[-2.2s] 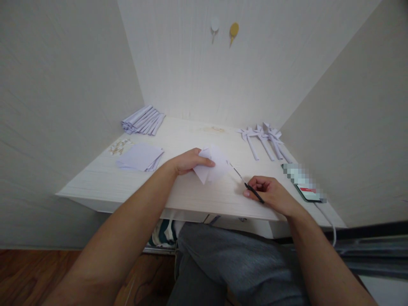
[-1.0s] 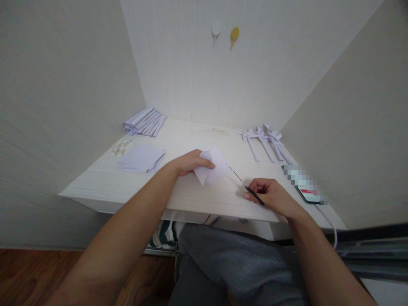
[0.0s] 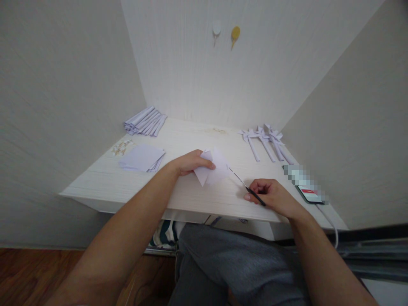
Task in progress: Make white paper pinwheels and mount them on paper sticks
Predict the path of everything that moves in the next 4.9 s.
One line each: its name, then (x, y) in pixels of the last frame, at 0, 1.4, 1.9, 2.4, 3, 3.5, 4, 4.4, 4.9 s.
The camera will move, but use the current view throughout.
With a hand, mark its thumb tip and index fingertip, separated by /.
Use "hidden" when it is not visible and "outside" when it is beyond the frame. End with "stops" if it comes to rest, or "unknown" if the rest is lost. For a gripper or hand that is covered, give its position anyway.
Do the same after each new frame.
white paper square with diagonal cuts: (212, 166) (212, 169) (211, 156) (214, 154) (224, 170) (218, 172) (212, 155) (207, 147) (208, 147)
black-handled scissors: (246, 187) (247, 188) (251, 167) (237, 160) (250, 159) (246, 158) (245, 166) (235, 180) (233, 180)
left hand: (215, 170)/(215, 166) (217, 164)/(215, 162) (213, 150)/(210, 148) (216, 146)/(210, 145) (221, 169)/(223, 164) (224, 173)/(224, 168) (218, 153)/(216, 150) (211, 143)/(209, 142) (213, 144)/(211, 143)
right hand: (242, 198)/(254, 199) (242, 199)/(255, 200) (237, 172)/(242, 176) (222, 163)/(233, 165) (236, 166)/(248, 165) (230, 167)/(242, 165) (235, 170)/(237, 176) (226, 185)/(235, 192) (225, 186)/(235, 192)

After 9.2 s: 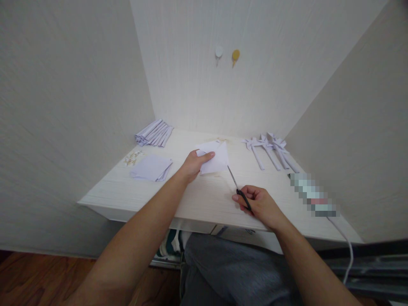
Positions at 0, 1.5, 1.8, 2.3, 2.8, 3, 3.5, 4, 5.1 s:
white paper square with diagonal cuts: (214, 157) (214, 158) (216, 158) (221, 160) (224, 160) (222, 161) (220, 169) (213, 158) (213, 156)
black-handled scissors: (238, 189) (239, 189) (241, 186) (245, 183) (246, 183) (245, 183) (242, 185) (241, 185) (236, 189)
left hand: (218, 154)/(216, 151) (217, 154)/(215, 152) (217, 157)/(214, 155) (219, 163)/(217, 160) (217, 157)/(218, 161) (220, 163)/(219, 163) (222, 171)/(222, 167) (218, 157)/(215, 155) (218, 157)/(216, 152)
right hand: (230, 196)/(242, 201) (230, 196)/(244, 201) (232, 191)/(245, 198) (235, 188)/(246, 195) (236, 187)/(245, 194) (235, 188)/(246, 195) (233, 189)/(246, 196) (232, 192)/(243, 197) (227, 195)/(240, 200)

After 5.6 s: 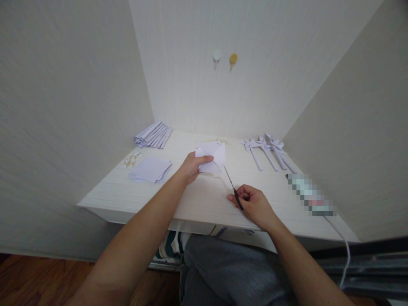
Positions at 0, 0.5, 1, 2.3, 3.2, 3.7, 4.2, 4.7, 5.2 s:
white paper square with diagonal cuts: (211, 157) (211, 157) (211, 157) (207, 156) (211, 158) (212, 160) (221, 170) (244, 195) hidden
black-handled scissors: (235, 190) (235, 190) (235, 190) (240, 172) stops
small cotton-tipped wooden pin: (216, 177) (216, 177) (216, 177) (231, 178) (230, 175) (230, 174) (241, 167) hidden hidden
left hand: (216, 158)/(214, 154) (215, 159)/(214, 154) (215, 158)/(213, 154) (209, 157)/(207, 153) (206, 156)/(205, 157) (210, 162)/(210, 159) (219, 172)/(218, 164) (246, 204)/(238, 185) unknown
right hand: (226, 195)/(239, 200) (227, 195)/(240, 201) (226, 196)/(239, 201) (232, 180)/(229, 178) (231, 176)/(230, 177) (232, 176)/(232, 176) (243, 168)/(237, 167) (255, 192)/(248, 190) unknown

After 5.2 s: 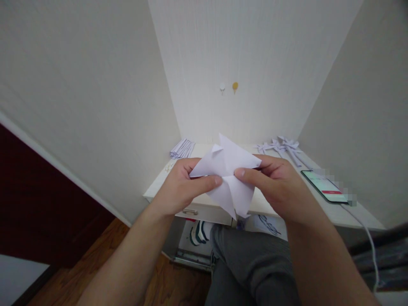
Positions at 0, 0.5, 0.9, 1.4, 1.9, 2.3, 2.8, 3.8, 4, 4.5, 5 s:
white paper square with diagonal cuts: (228, 176) (236, 179) (235, 177) (225, 185) (224, 200) (228, 198) (231, 200) (226, 205) stops
small cotton-tipped wooden pin: hidden hidden hidden hidden hidden hidden hidden (236, 181) (237, 180) (237, 183) (236, 190)
left hand: (224, 180)/(222, 179) (234, 182)/(229, 184) (235, 181)/(229, 184) (218, 178)/(214, 167) (227, 183)/(230, 184) (231, 182)/(232, 183) (231, 182)/(232, 183) (232, 180)/(229, 182) (231, 180)/(229, 181) (232, 180)/(229, 181) (233, 187)/(231, 186)
right hand: (234, 171)/(229, 171) (238, 180)/(238, 183) (237, 181)/(238, 185) (237, 180)/(238, 184) (229, 188)/(227, 191) (234, 184)/(232, 186) (231, 186)/(232, 186) (236, 184)/(236, 184) (239, 183)/(240, 182) (237, 186)/(235, 186) (238, 193)/(237, 193)

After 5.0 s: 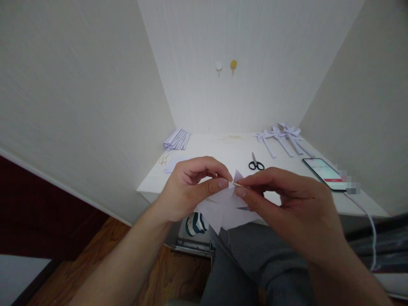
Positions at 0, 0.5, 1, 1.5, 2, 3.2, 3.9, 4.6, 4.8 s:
white paper square with diagonal cuts: (226, 207) (227, 213) (225, 219) (223, 220) (224, 215) (218, 217) (217, 220) (215, 216) (212, 218)
small cotton-tipped wooden pin: (236, 184) (233, 199) (231, 199) (231, 199) (232, 192) (229, 188) stops
left hand: (232, 183)/(230, 181) (226, 193)/(230, 193) (225, 200)/(230, 196) (224, 196)/(233, 195) (228, 189)/(230, 189) (221, 191)/(224, 185) (225, 191)/(224, 188) (223, 188)/(227, 186) (222, 186)/(228, 185)
right hand: (239, 188)/(236, 189) (240, 200)/(235, 203) (243, 201)/(236, 207) (242, 201)/(236, 207) (245, 197)/(239, 203) (241, 191)/(234, 197) (238, 192)/(231, 198) (237, 191)/(231, 196) (234, 189)/(229, 192)

